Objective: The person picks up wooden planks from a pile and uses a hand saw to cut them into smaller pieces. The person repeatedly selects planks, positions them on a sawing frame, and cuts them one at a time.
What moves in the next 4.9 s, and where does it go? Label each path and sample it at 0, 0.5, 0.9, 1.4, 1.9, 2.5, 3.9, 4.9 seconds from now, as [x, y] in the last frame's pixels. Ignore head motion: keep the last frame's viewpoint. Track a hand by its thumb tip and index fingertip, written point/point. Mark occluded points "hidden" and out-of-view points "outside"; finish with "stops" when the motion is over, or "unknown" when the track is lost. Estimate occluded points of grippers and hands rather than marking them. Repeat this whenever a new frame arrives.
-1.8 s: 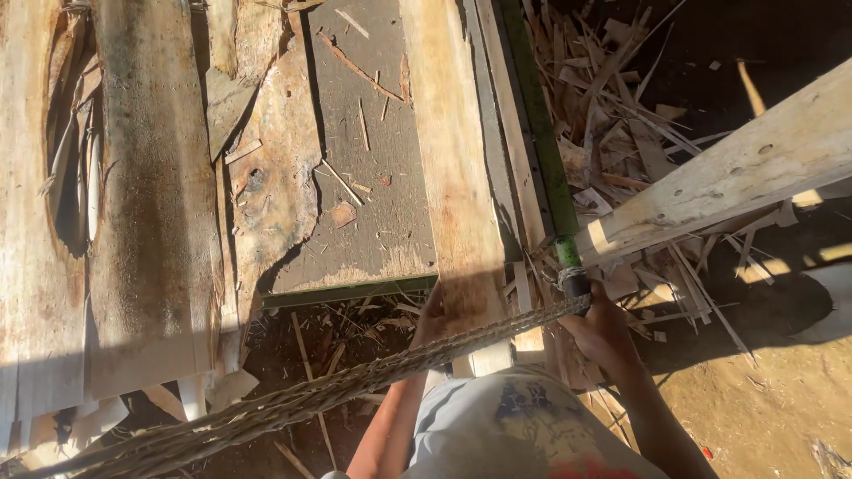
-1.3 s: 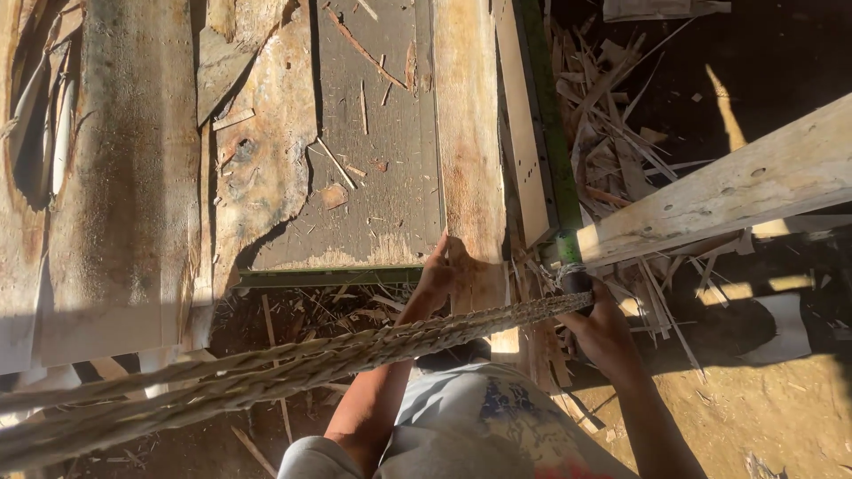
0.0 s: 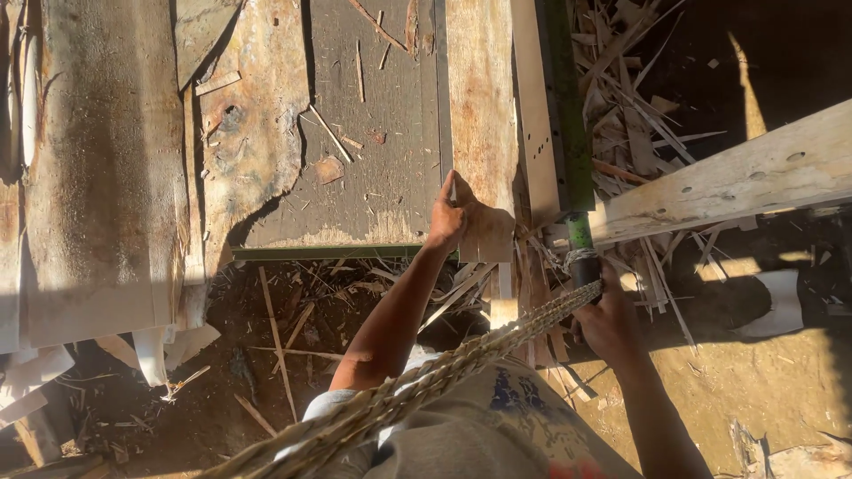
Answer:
green cutter lever with blade and black handle: [568, 126] [553, 136] [529, 160] [545, 140] [554, 96] [580, 66] stops
narrow pale wood veneer strip: [481, 120] [480, 126] [463, 146] [462, 128] [451, 106] [461, 87] [92, 271] outside
left hand: [466, 212]/[453, 169] [461, 215]/[454, 171] [456, 219]/[446, 177] [464, 190]/[443, 163] [434, 220]/[437, 214] [462, 201]/[476, 202] [185, 270]/[156, 250] [205, 285]/[182, 262]
right hand: [569, 296]/[580, 261] [542, 295]/[559, 273] [542, 283]/[531, 286] [541, 295]/[555, 284] [547, 283]/[567, 272] [501, 350]/[494, 334] [445, 288]/[439, 268] outside

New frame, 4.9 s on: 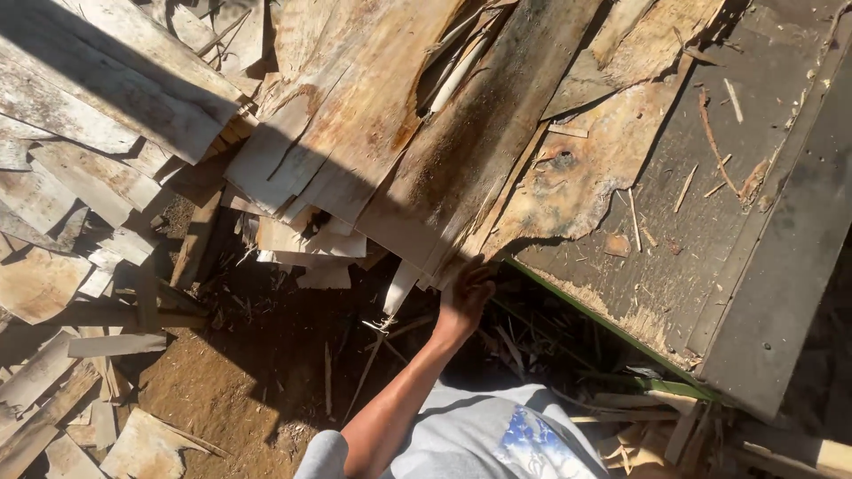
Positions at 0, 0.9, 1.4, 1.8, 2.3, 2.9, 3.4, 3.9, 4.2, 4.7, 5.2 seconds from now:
wide tapered wood veneer sheet: [482, 126] [480, 115] [501, 124] [546, 128] [534, 162] [637, 168] [566, 99] [583, 179] [590, 214] [667, 268] [752, 306]
wood veneer sheet with curved notch: [373, 106] [373, 106] [373, 106] [414, 106] [409, 147] [411, 128] [412, 99] [418, 101] [436, 105] stops
left hand: [491, 289]/[484, 259] [393, 242]/[384, 233] [411, 240]/[415, 245] [413, 279]/[432, 275] [394, 254]/[397, 250] [367, 245]/[366, 239] [372, 239]/[370, 231] [386, 255]/[384, 252] [422, 243]/[420, 241] [584, 370]/[578, 354] [689, 387]/[688, 379]
right hand: [566, 468]/[552, 416] [459, 301]/[459, 289] [490, 244]/[476, 244] [529, 262]/[543, 258] [519, 273]/[533, 272] [641, 303]/[658, 305] [546, 205]/[569, 212] [563, 331]/[582, 326] [582, 380]/[588, 365] [632, 458]/[628, 452] [683, 477]/[694, 474]

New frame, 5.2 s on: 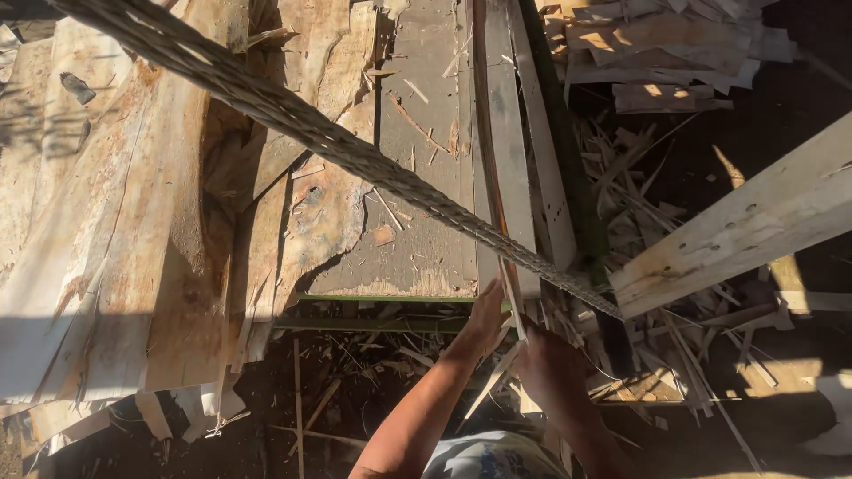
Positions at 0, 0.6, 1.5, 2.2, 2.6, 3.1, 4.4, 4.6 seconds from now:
green cutter lever with blade and black handle: [570, 180] [570, 180] [600, 151] [592, 149] [583, 152] [576, 155] [570, 192] [572, 201]
wide tapered wood veneer sheet: [495, 193] [483, 195] [504, 199] [512, 199] [511, 197] [508, 207] [513, 199] [517, 201]
left hand: [500, 277]/[508, 270] [466, 340]/[470, 334] [503, 350]/[503, 342] [508, 347]/[509, 337] [512, 340]/[513, 327] [508, 323]/[511, 310] [503, 272]/[503, 260] [508, 274]/[497, 259]
right hand: [519, 345]/[529, 337] [552, 362]/[550, 350] [620, 330]/[620, 309] [623, 329]/[622, 307] [622, 330]/[622, 310] [611, 332]/[615, 320] [585, 350]/[600, 339] [594, 349]/[590, 350]

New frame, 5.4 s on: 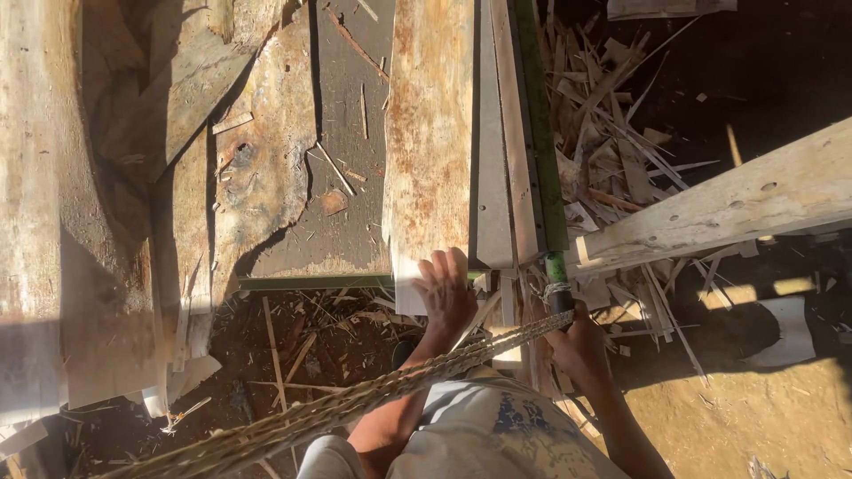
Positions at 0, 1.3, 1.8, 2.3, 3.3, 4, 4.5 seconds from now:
green cutter lever with blade and black handle: [542, 146] [555, 154] [555, 161] [549, 171] [537, 184] [549, 170] [552, 158]
wide tapered wood veneer sheet: [430, 146] [448, 152] [470, 152] [472, 158] [469, 185] [452, 170] [443, 166]
left hand: [481, 293]/[452, 250] [435, 293]/[414, 251] [453, 276]/[440, 233] [450, 268]/[440, 218] [445, 260]/[438, 212] [440, 272]/[412, 239] [422, 323]/[422, 309]
right hand: [547, 324]/[563, 311] [555, 334]/[570, 310] [561, 332]/[575, 305] [556, 330]/[574, 304] [537, 329]/[555, 312] [551, 318]/[570, 293] [566, 332]/[567, 321]

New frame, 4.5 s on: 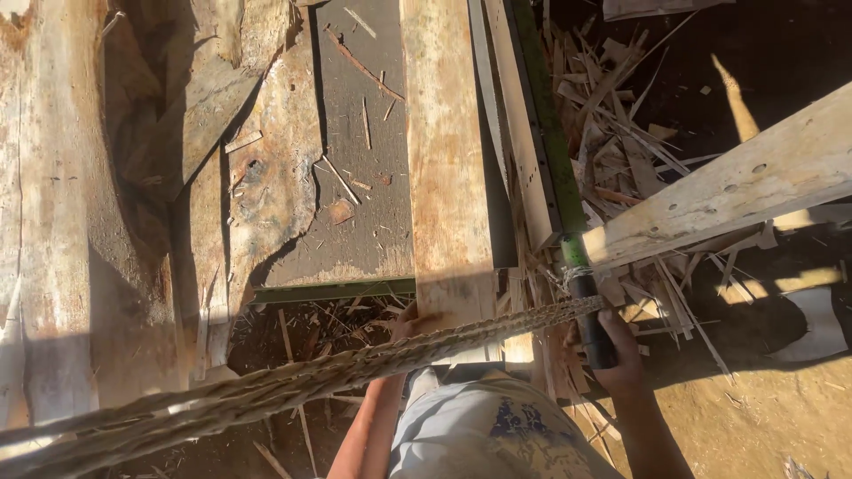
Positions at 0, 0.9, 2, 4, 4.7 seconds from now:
green cutter lever with blade and black handle: [552, 146] [509, 49] stops
wide tapered wood veneer sheet: [447, 160] [451, 178] [307, 177] [234, 268] outside
left hand: [431, 313]/[431, 300] [442, 280]/[447, 278] [389, 327]/[371, 296] [207, 344]/[192, 331] [353, 360]/[353, 354]
right hand: [574, 318]/[575, 308] [588, 377]/[608, 372] [450, 353]/[444, 346] unknown

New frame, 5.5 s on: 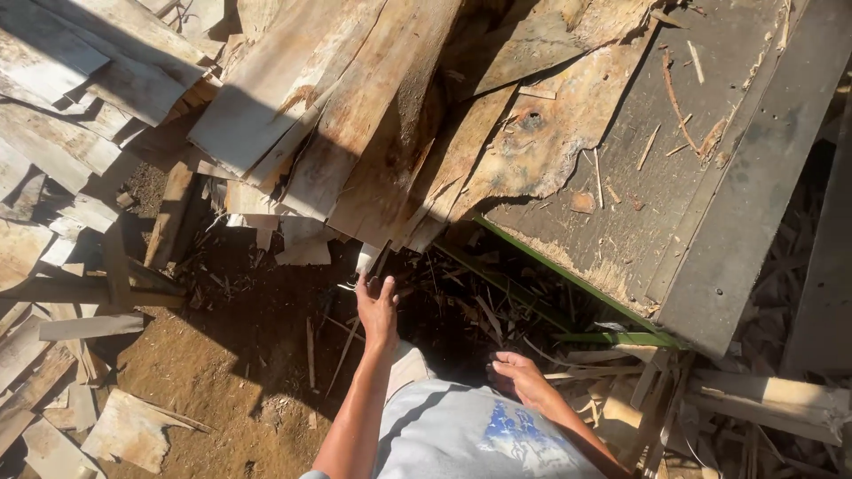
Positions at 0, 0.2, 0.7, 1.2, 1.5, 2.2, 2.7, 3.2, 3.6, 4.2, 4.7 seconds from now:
wood veneer sheet with curved notch: [379, 113] [379, 113] [400, 85] [433, 74] [450, 79] [476, 117] [493, 114] [563, 186] [596, 245] [844, 300] [780, 290]
left hand: [393, 278]/[372, 269] [355, 252]/[340, 251] [360, 230]/[365, 237] [406, 241]/[413, 254] [384, 229]/[393, 237] [398, 119]/[373, 90] [404, 157]/[388, 132] [464, 266]/[449, 251] [508, 318]/[511, 309] [709, 374]/[707, 350] [554, 366]/[542, 357]
right hand: [494, 363]/[487, 354] [466, 325]/[464, 314] [432, 235]/[430, 232] [499, 227]/[496, 215] [486, 230]/[490, 222] [498, 308]/[504, 302] [508, 296]/[518, 284] [553, 366]/[545, 354] [529, 402]/[570, 377] [616, 418]/[632, 379] [605, 424]/[603, 411]

